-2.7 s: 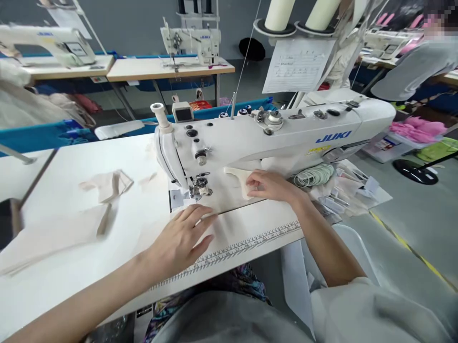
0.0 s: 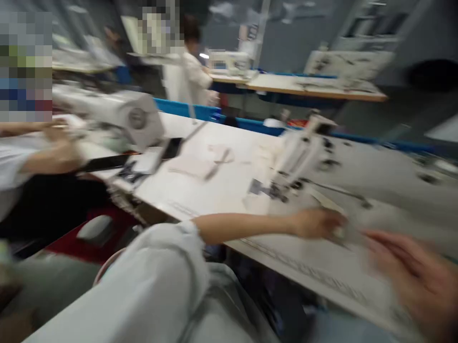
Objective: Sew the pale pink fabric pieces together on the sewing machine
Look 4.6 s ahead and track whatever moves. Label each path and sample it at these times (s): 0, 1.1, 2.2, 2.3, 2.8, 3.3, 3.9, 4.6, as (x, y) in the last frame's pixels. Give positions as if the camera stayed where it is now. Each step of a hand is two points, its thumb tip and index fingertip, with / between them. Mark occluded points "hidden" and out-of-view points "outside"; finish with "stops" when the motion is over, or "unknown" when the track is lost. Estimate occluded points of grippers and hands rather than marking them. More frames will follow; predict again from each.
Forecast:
small sheer pale pink fabric piece: (347, 232) (253, 208) (261, 206) (260, 206) (261, 205) stops
left hand: (332, 234)/(345, 236) (256, 198)/(251, 198) (249, 190)/(259, 192) (248, 191)/(261, 191) (248, 191)/(261, 192) (248, 191)/(261, 192) (243, 198)/(257, 204) (260, 195)/(265, 195)

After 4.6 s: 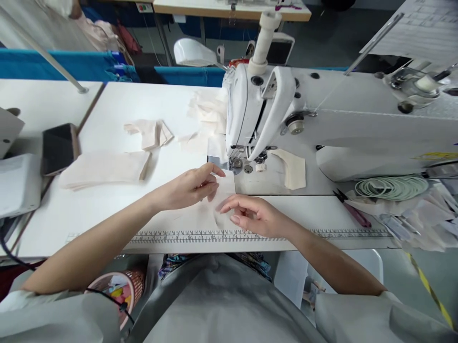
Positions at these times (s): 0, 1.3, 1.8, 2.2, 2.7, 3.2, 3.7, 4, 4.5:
small sheer pale pink fabric piece: (224, 193) (224, 187) (225, 187) (225, 188) (224, 187) (229, 188) stops
sheer pale pink fabric panel: (200, 209) (200, 209) (200, 209) (200, 209) (200, 209) (200, 192) (200, 189) stops
left hand: (217, 185)/(223, 179) (225, 170)/(222, 172) (225, 169)/(222, 171) (223, 170)/(223, 171) (222, 170)/(222, 168) (230, 198)/(230, 181) (228, 192)/(228, 175) stops
right hand: (232, 218)/(224, 217) (230, 201)/(223, 201) (241, 191)/(234, 189) (239, 188)/(233, 178) (237, 189)/(232, 179) (237, 189)/(231, 179) (234, 182)/(229, 172) stops

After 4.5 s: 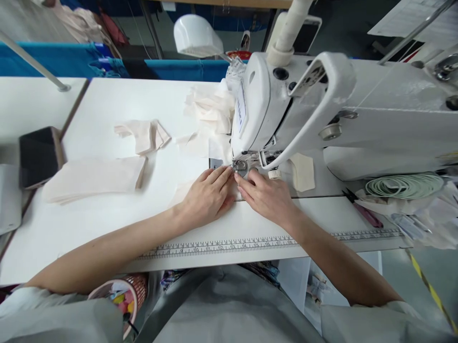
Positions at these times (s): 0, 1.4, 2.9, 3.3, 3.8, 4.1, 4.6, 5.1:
left hand: (233, 196)/(232, 179) (232, 194)/(235, 176) (232, 197)/(235, 196) stops
right hand: (241, 185)/(235, 174) (253, 168)/(256, 173) (254, 200)/(247, 201) (253, 203)/(248, 204) (251, 204)/(244, 200) stops

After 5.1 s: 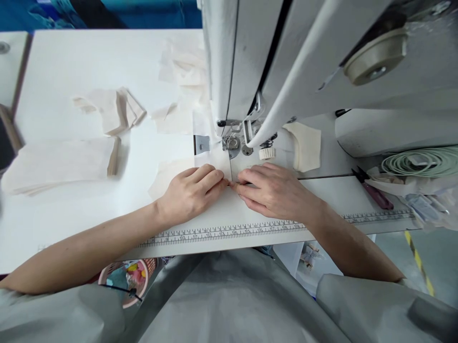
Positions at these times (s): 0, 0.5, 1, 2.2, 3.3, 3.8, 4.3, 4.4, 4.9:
small sheer pale pink fabric piece: (220, 165) (221, 166) (221, 167) (218, 162) (211, 141) (206, 133) (206, 129) (203, 127) hidden
sheer pale pink fabric panel: (186, 170) (187, 170) (187, 170) (186, 171) (184, 148) (182, 143) (183, 140) (181, 138) (191, 125)
left hand: (220, 184)/(225, 182) (221, 185)/(224, 185) (223, 186)/(222, 187) (224, 194)/(226, 182) (218, 173)/(222, 157) (216, 169)/(223, 154) (216, 167)/(223, 150) (216, 166)/(223, 149) (206, 112)/(205, 97)
right hand: (244, 190)/(235, 188) (247, 188)/(238, 187) (243, 190)/(235, 186) (241, 185)/(231, 180) (242, 163)/(226, 153) (245, 156)/(240, 154) (246, 146)/(252, 154) (245, 149)/(252, 157) (247, 159)/(244, 157)

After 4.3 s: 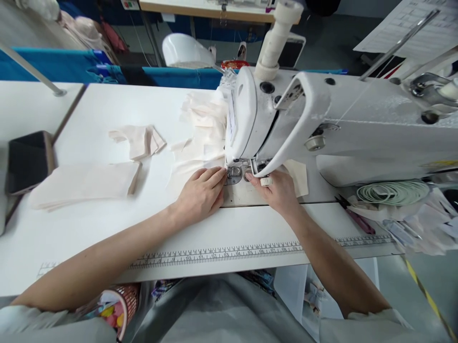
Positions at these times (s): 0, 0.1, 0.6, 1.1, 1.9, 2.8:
sheer pale pink fabric panel: (196, 167) (194, 165) (201, 156) (205, 133) (184, 158) (189, 174)
bunch of sewn pale pink fabric pieces: (206, 116) (206, 116) (202, 114) (205, 110) (184, 112) (188, 114)
left hand: (222, 190)/(229, 176) (222, 190)/(228, 175) (216, 146)/(215, 135) (208, 122)/(208, 116) (170, 127)/(175, 126) (130, 144)/(134, 149)
right hand: (248, 174)/(252, 181) (247, 177)/(252, 183) (249, 185)/(245, 183) stops

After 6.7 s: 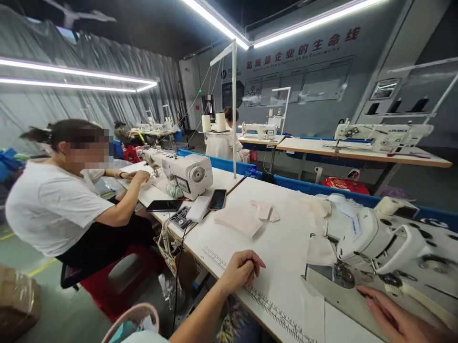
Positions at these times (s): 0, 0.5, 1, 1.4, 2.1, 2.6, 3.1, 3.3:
sheer pale pink fabric panel: (295, 307) (295, 307) (295, 307) (295, 307) (308, 294) (310, 285) (310, 272) (311, 275)
left hand: (251, 265)/(262, 265) (253, 263)/(260, 264) (254, 272)/(266, 275) (276, 273)/(287, 276) (322, 313)/(327, 290) (331, 307)/(334, 281) (328, 291)/(334, 279) (327, 291)/(335, 282)

